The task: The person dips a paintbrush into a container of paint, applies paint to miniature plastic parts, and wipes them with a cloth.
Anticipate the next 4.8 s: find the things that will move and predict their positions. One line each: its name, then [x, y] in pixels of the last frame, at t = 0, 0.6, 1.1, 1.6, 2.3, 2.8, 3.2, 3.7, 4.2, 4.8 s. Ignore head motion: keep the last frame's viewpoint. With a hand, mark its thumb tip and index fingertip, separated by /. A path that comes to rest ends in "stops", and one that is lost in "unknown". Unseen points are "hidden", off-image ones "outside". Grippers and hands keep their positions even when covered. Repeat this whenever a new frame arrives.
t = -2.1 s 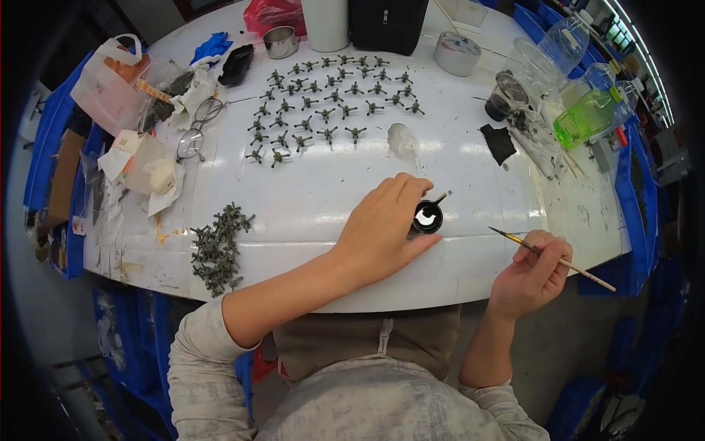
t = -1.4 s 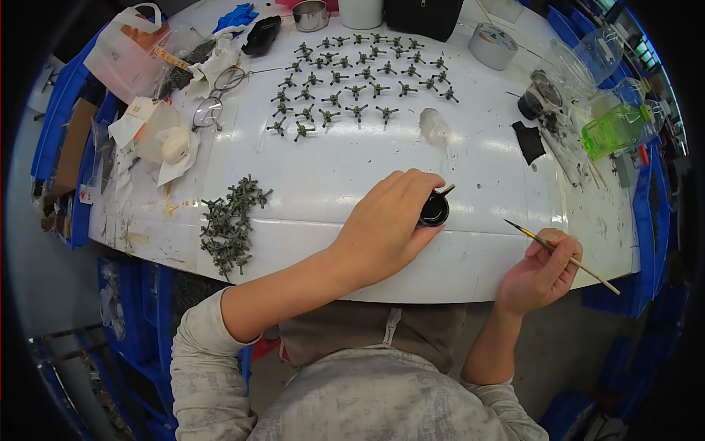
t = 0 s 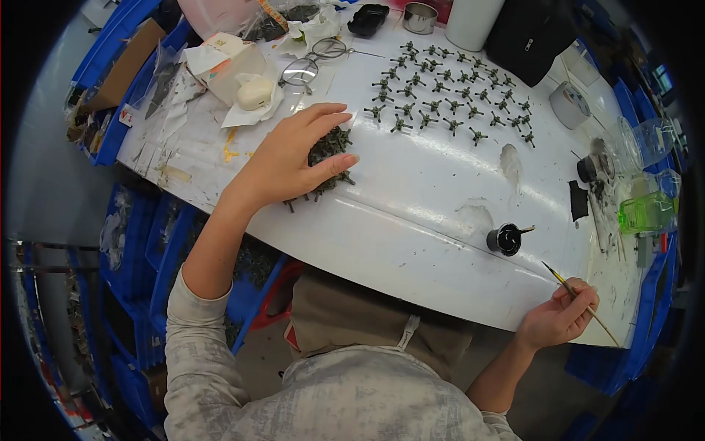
thin wooden paintbrush: [579, 300] [580, 303] [582, 310] [544, 308] [544, 303] [545, 295] [539, 290] [592, 333] [569, 291] [565, 283]
miniature green plastic part: hidden hidden [364, 177] [465, 268] [499, 291] [493, 293] [484, 289] [475, 280] [466, 267] [456, 280]
left hand: [352, 165]/[348, 120] [352, 172]/[349, 160] [371, 167]/[359, 169] [467, 245]/[463, 245] [491, 302]/[502, 268] [484, 315]/[504, 281] [478, 308]/[495, 276] [467, 299]/[483, 275] [462, 282]/[469, 264] [455, 291]/[456, 280]
right hand: [590, 291]/[574, 295] [589, 292]/[573, 297] [593, 301]/[577, 300] [516, 334]/[517, 320] [503, 297]/[533, 306] [504, 296]/[536, 301] [499, 293]/[529, 295] [601, 354]/[591, 327] [574, 284]/[555, 275] [567, 274]/[551, 267]

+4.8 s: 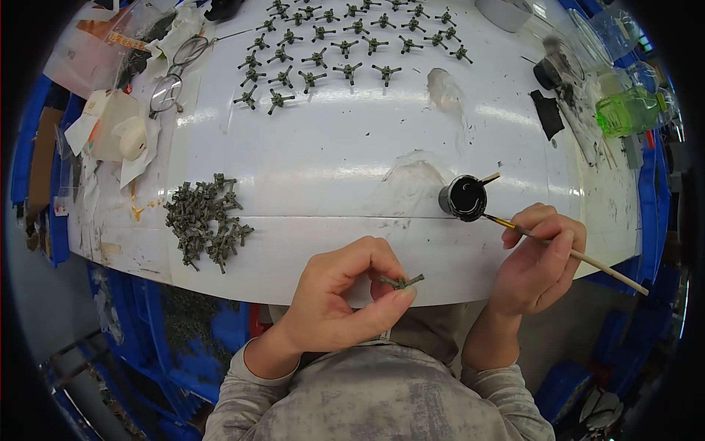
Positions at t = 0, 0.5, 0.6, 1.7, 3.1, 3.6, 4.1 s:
thin wooden paintbrush: [562, 248] [559, 244] [559, 242] [564, 252] [512, 298] stops
miniature green plastic part: [401, 284] [399, 285] [399, 285] [403, 260] stops
left hand: [403, 299]/[399, 286] [403, 298]/[396, 287] [398, 301]/[397, 286] [410, 277]/[402, 262] [406, 283]/[402, 261] unknown
right hand: [562, 234]/[538, 228] [551, 227]/[528, 224] [550, 227]/[527, 224] [577, 244]/[552, 243] [540, 306]/[504, 298] unknown

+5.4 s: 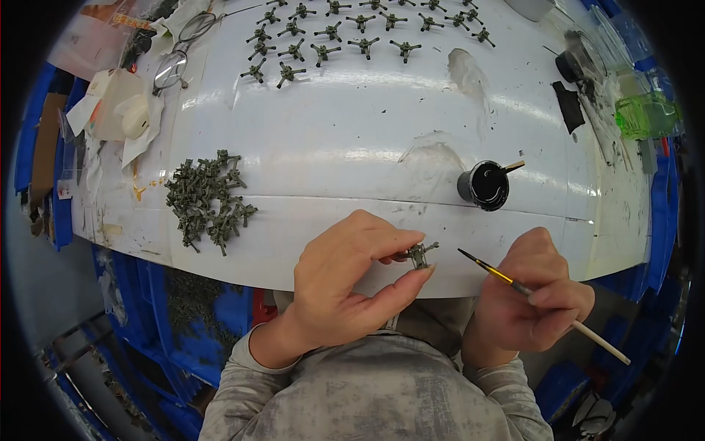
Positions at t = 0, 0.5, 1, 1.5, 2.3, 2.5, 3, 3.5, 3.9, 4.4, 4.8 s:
thin wooden paintbrush: [544, 303] [545, 303] [558, 306] [567, 311] [546, 309] [551, 310] [553, 313] [543, 312] [533, 314] [530, 308] [530, 308]
left hand: [416, 268]/[420, 238] [413, 267]/[427, 233] [405, 266]/[428, 239] [403, 266]/[429, 247] [405, 269]/[421, 248] [406, 267]/[425, 245] [407, 268]/[421, 251] [405, 267]/[421, 248] [407, 268]/[415, 243] [407, 268]/[415, 242] [404, 270]/[416, 254]
right hand: [570, 314]/[539, 302] [569, 312]/[534, 299] [579, 310]/[541, 300] [598, 321]/[559, 305] [574, 322]/[531, 303] [576, 324]/[533, 304] [578, 322]/[537, 303] [568, 333]/[524, 302] [559, 338]/[515, 301] [557, 333]/[509, 294] [557, 337]/[508, 296]

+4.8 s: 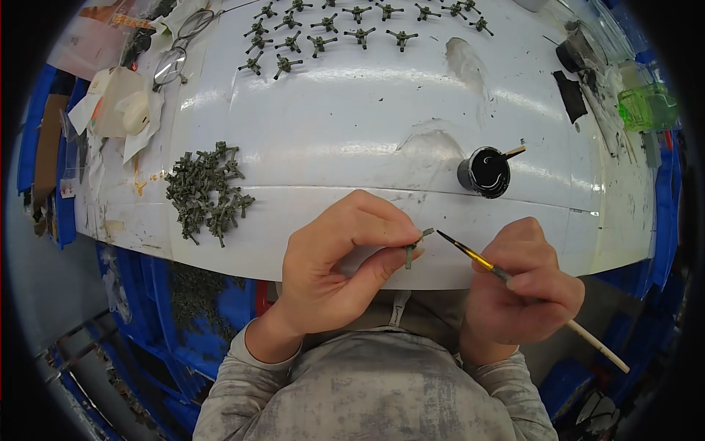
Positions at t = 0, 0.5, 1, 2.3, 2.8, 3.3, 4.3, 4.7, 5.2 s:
thin wooden paintbrush: [533, 297] [535, 300] [526, 306] [520, 313] [517, 313] [524, 315] [530, 319] [586, 276] [633, 232]
miniature green plastic part: [412, 246] [413, 246] [414, 251] [415, 256] [416, 256] [416, 254] [418, 254] [419, 250] [420, 225]
left hand: [402, 259]/[413, 241] [399, 258]/[417, 243] [398, 260]/[418, 248] [397, 260]/[424, 252] [398, 258]/[418, 255] [399, 257]/[417, 254] [393, 264]/[425, 262] [408, 261]/[429, 243] [418, 246]/[432, 214]
right hand: [562, 328]/[511, 284] [559, 325]/[507, 287] [553, 326]/[504, 295] [542, 339]/[499, 296] [542, 338]/[499, 300] [550, 346]/[507, 305] [560, 356]/[520, 316] [615, 304]/[581, 277] [653, 243]/[631, 226]

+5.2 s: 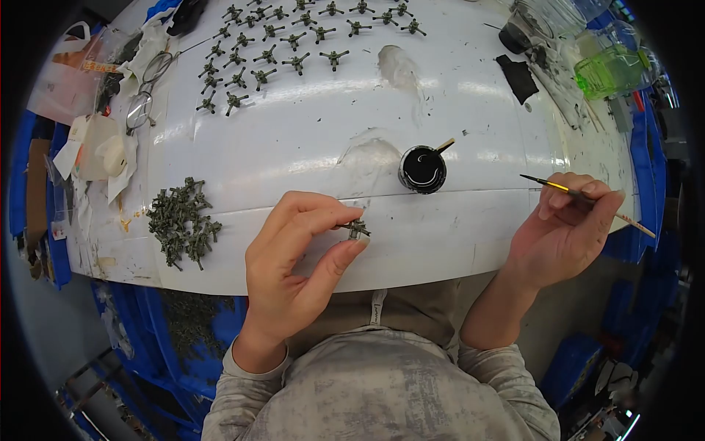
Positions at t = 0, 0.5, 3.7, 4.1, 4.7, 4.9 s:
thin wooden paintbrush: [589, 200] [630, 132] [603, 63] [608, 73] [603, 29] [578, 23]
miniature green plastic part: [356, 228] [324, 211] [334, 230] [335, 228] [338, 227] [331, 233]
left hand: [359, 247]/[363, 217] [318, 226]/[329, 198] [332, 243]/[336, 217] unknown
right hand: [617, 206]/[585, 194] [616, 117]/[596, 106] [594, 59]/[585, 64] [590, 63]/[584, 72] [588, 24]/[580, 28] [557, 24]/[555, 29]

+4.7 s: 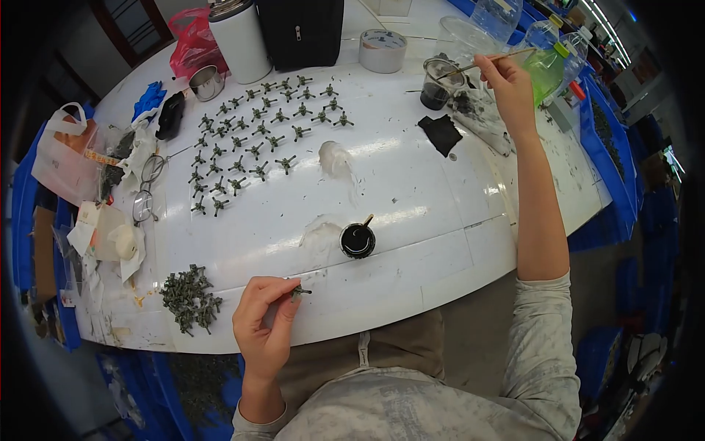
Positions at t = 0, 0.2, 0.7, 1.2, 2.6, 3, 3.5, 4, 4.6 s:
thin wooden paintbrush: [487, 62] [468, 67] [465, 90] stops
miniature green plastic part: [300, 290] [293, 294] [322, 298] [396, 298] [463, 273] [459, 275] [454, 271] [446, 269] [448, 280]
paint-stained white cloth: [483, 119] [483, 119] [483, 119] [512, 164] [489, 240] [486, 238] [485, 237] [482, 236] [479, 239]
left hand: [300, 299]/[299, 281] [297, 303]/[293, 285] [323, 308]/[322, 289] [384, 308]/[398, 294] [450, 292]/[468, 282] [456, 287]/[458, 273] [452, 285]/[452, 271] [447, 281]/[442, 272] [449, 292]/[449, 274]
right hand: [485, 57]/[481, 64] [460, 70]/[462, 75] [512, 128]/[516, 129] [546, 183]/[550, 181] [470, 282]/[470, 279] [468, 279]/[466, 278] [462, 275]/[462, 274] [476, 265]/[475, 268] [481, 265]/[478, 265]

